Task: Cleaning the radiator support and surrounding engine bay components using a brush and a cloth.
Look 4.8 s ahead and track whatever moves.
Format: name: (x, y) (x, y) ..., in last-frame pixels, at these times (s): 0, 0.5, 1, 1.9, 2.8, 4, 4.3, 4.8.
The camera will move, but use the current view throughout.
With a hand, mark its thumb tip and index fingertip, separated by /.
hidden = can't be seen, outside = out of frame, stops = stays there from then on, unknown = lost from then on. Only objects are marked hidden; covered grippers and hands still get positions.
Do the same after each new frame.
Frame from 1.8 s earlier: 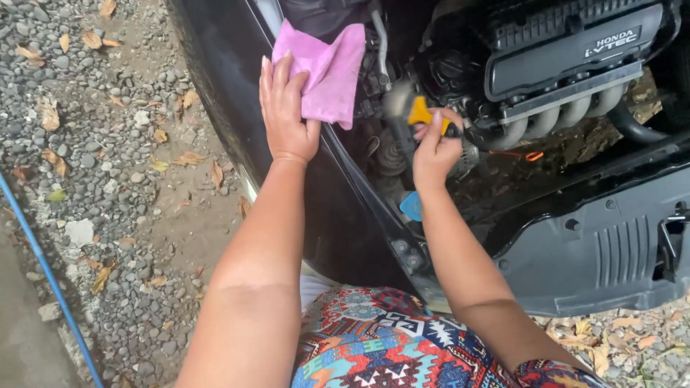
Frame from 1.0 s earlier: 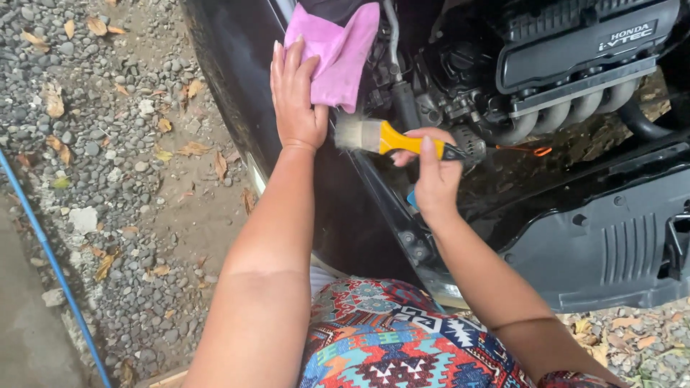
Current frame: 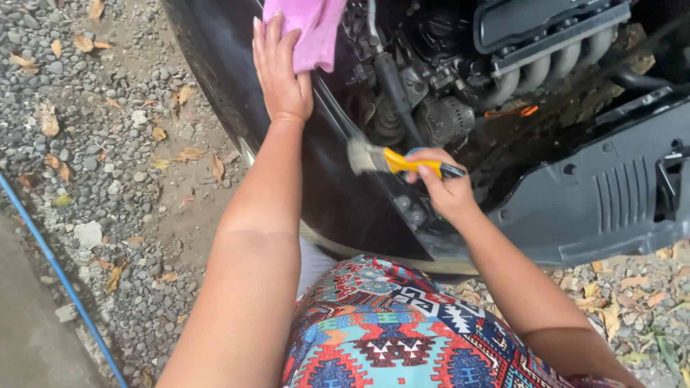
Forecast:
pink cloth: (310, 27) (301, 86) (165, 159) (207, 287) (244, 118) (354, 248) (330, 204) (413, 232)
yellow and black handled brush: (396, 162) (436, 247) (350, 227) (318, 205) (514, 254) (511, 264) (520, 266) (546, 266)
left hand: (303, 56)/(299, 34) (291, 112)/(296, 83) (170, 197)/(161, 182) (217, 298)/(212, 300) (276, 154)/(250, 128) (366, 260)/(334, 269) (382, 178)/(363, 166) (421, 264)/(433, 240)
right hand: (423, 166)/(411, 160) (434, 252)/(437, 247) (356, 246)/(357, 235) (328, 220)/(325, 209) (525, 273)/(516, 268) (504, 253)/(503, 253) (517, 259)/(516, 260) (558, 264)/(552, 267)

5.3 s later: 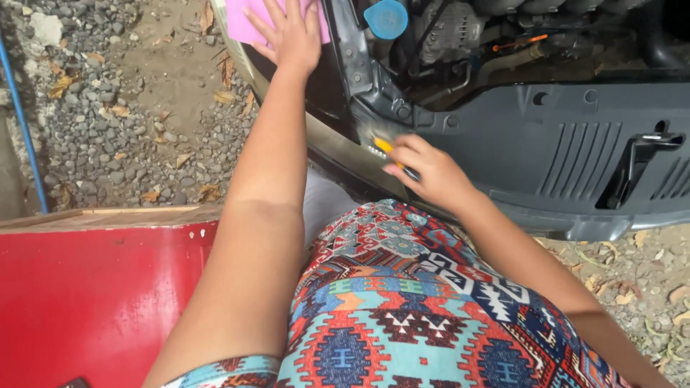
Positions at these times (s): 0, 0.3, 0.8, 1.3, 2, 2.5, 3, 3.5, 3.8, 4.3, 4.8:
yellow and black handled brush: (385, 147) (360, 121) (357, 126) (373, 142) (376, 133) (364, 125) (381, 128) (363, 54) (368, 66) (384, 40) (373, 36)
left hand: (310, 4)/outside (310, 16)/outside (311, 18)/outside (343, 34)/outside (345, 40)/outside (346, 41)/outside (348, 50)/outside (327, 21)/outside stops
right hand: (389, 170)/(389, 160) (361, 146)/(366, 146) (353, 155)/(365, 163) (384, 182)/(371, 169) (379, 160)/(375, 158) (367, 157)/(364, 152) (385, 154)/(385, 153) (379, 52)/(382, 53) (384, 76)/(384, 75) (390, 58)/(389, 59) (389, 27)/(394, 32)

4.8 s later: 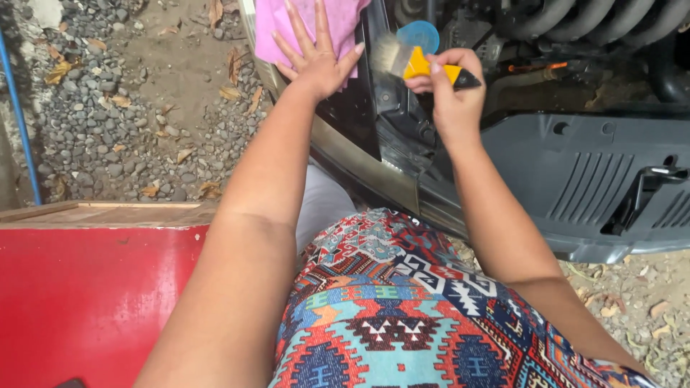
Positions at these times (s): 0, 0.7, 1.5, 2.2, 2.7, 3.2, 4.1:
pink cloth: (307, 25) (310, 25) (304, 13) (309, 20) (313, 28) (308, 36) (308, 40)
yellow and black handled brush: (417, 66) (404, 56) outside (413, 14) (430, 138) (431, 136) (470, 214)
left hand: (364, 44)/(318, 3) (364, 43)/(319, 2) (365, 49)/(319, 2) (356, 40)/(316, 5) (357, 39)/(317, 3) (371, 67)/(317, 11) (370, 64)/(316, 16)
right hand: (434, 60)/(438, 64) (415, 62)/(416, 69) (390, 14)/(390, 16) (433, 27)/(429, 27) (445, 134)/(442, 139) (444, 148)/(441, 150) (476, 229)/(470, 226)

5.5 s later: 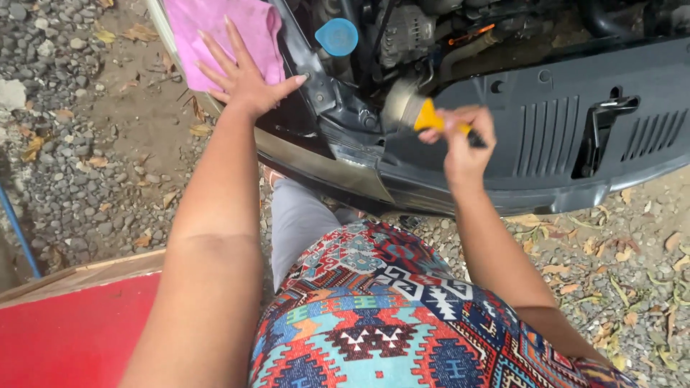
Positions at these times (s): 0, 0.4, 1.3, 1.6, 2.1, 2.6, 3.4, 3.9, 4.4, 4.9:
pink cloth: (224, 41) (225, 42) (227, 45) (226, 46) (225, 47) (228, 48) (364, 112) outside outside outside
yellow and black handled brush: (428, 115) (454, 120) (470, 134) (464, 133) (430, 135) (439, 121) (453, 63) (398, 13) (384, 12) (386, 16)
left hand: (308, 80)/(227, 24) (307, 81)/(225, 25) (308, 81)/(226, 26) (307, 80)/(225, 25) (307, 81)/(225, 26) (309, 82)/(226, 26) (372, 149)/(385, 124) outside outside outside
right hand: (448, 120)/(450, 126) (473, 121)/(474, 125) (485, 127)/(483, 133) (483, 128)/(484, 133) (450, 128)/(455, 130) (458, 120)/(459, 124) (453, 76)/(457, 66) (399, 26)/(398, 17) (385, 14)/(389, 16) (390, 8)/(391, 14)

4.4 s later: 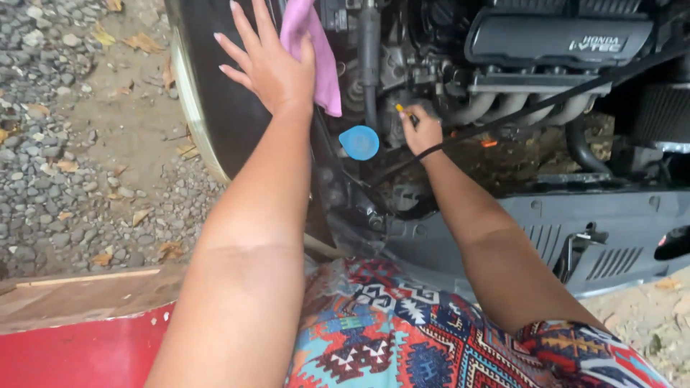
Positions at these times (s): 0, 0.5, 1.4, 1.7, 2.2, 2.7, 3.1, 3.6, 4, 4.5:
yellow and black handled brush: (401, 110) (402, 114) (404, 127) (399, 108) (391, 117) (404, 113) (431, 88) (428, 82) (435, 90) (429, 86)
right hand: (402, 113)/(404, 113) (408, 110)/(407, 113) (408, 114)/(409, 116) (400, 93)/(402, 100) (399, 126)/(395, 120) (406, 123)/(407, 119) (445, 88)/(444, 91) (447, 82)/(438, 81) (452, 91)/(449, 91) (446, 87)/(445, 83)

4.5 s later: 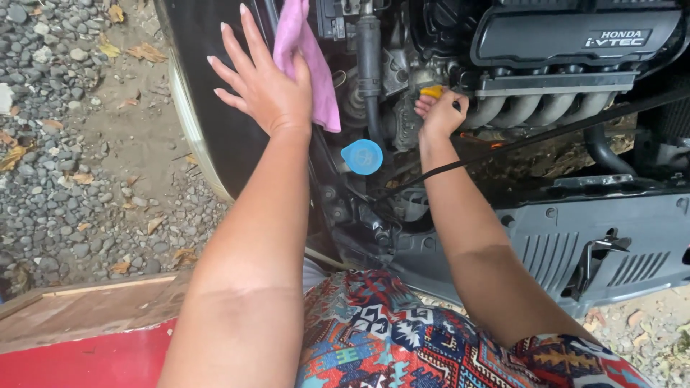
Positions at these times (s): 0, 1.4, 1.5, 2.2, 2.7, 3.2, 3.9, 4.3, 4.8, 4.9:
yellow and black handled brush: (432, 92) (417, 103) (435, 87) outside (423, 9) outside outside outside outside outside
right hand: (450, 92)/(449, 88) (414, 115)/(416, 114) (423, 107)/(426, 98) outside outside outside outside outside outside outside

